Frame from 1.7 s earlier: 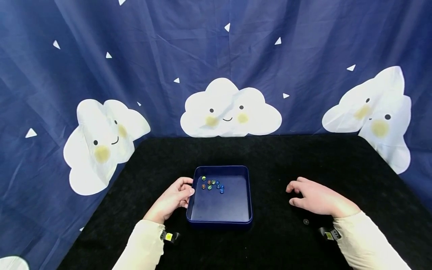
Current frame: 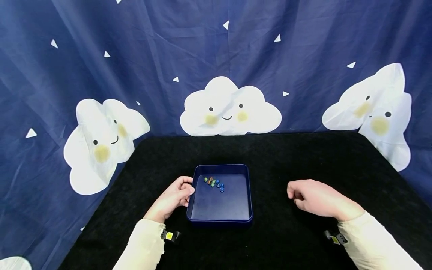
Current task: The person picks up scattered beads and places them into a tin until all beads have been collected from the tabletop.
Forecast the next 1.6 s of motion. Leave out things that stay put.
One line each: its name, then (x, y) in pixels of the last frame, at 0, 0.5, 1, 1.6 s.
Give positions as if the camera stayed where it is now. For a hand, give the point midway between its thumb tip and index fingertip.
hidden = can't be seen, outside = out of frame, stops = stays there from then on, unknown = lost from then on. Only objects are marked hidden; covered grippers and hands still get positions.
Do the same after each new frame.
right hand: (294, 201) (267, 191) (249, 185) (262, 182)

